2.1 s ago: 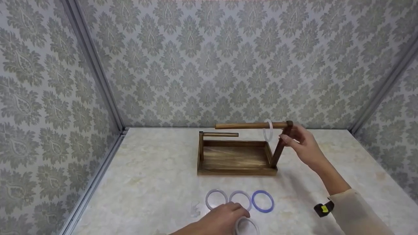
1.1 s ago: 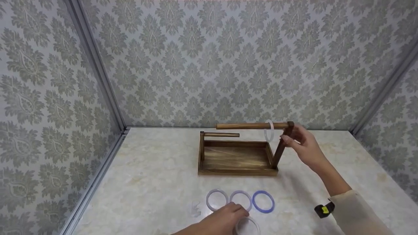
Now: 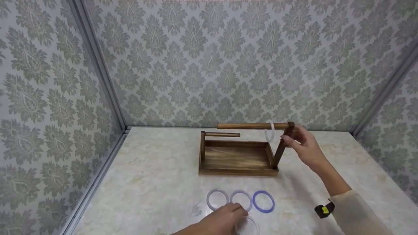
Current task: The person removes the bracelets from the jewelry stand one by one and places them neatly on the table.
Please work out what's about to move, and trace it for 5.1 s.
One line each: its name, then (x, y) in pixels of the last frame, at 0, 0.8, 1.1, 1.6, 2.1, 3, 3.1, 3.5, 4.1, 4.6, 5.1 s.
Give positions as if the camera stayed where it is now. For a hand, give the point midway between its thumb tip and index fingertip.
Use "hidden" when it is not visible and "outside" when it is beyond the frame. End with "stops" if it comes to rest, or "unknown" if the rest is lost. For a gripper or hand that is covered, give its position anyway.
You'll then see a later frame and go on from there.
pale pinkish-white bangle: (270, 132) (270, 132) (270, 132) (270, 132) (270, 132) (270, 131) (269, 131) (269, 131) (268, 132) (256, 131) (242, 130)
left hand: (242, 223) (245, 197) (254, 179) (272, 141) (275, 128) (272, 128) (271, 128) (270, 131) (268, 132) (257, 131) (244, 130)

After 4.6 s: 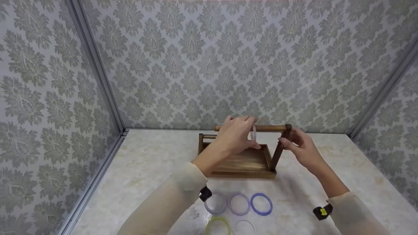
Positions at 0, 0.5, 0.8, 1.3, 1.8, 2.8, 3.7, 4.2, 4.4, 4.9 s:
pale pinkish-white bangle: (253, 133) (240, 133) (234, 133) (221, 134) (210, 137) (228, 170) (256, 215) (266, 224) (268, 225) (269, 226)
left hand: (255, 133) (242, 132) (236, 132) (222, 131) (210, 135) (227, 169) (256, 211) (264, 222) (265, 223) (267, 224)

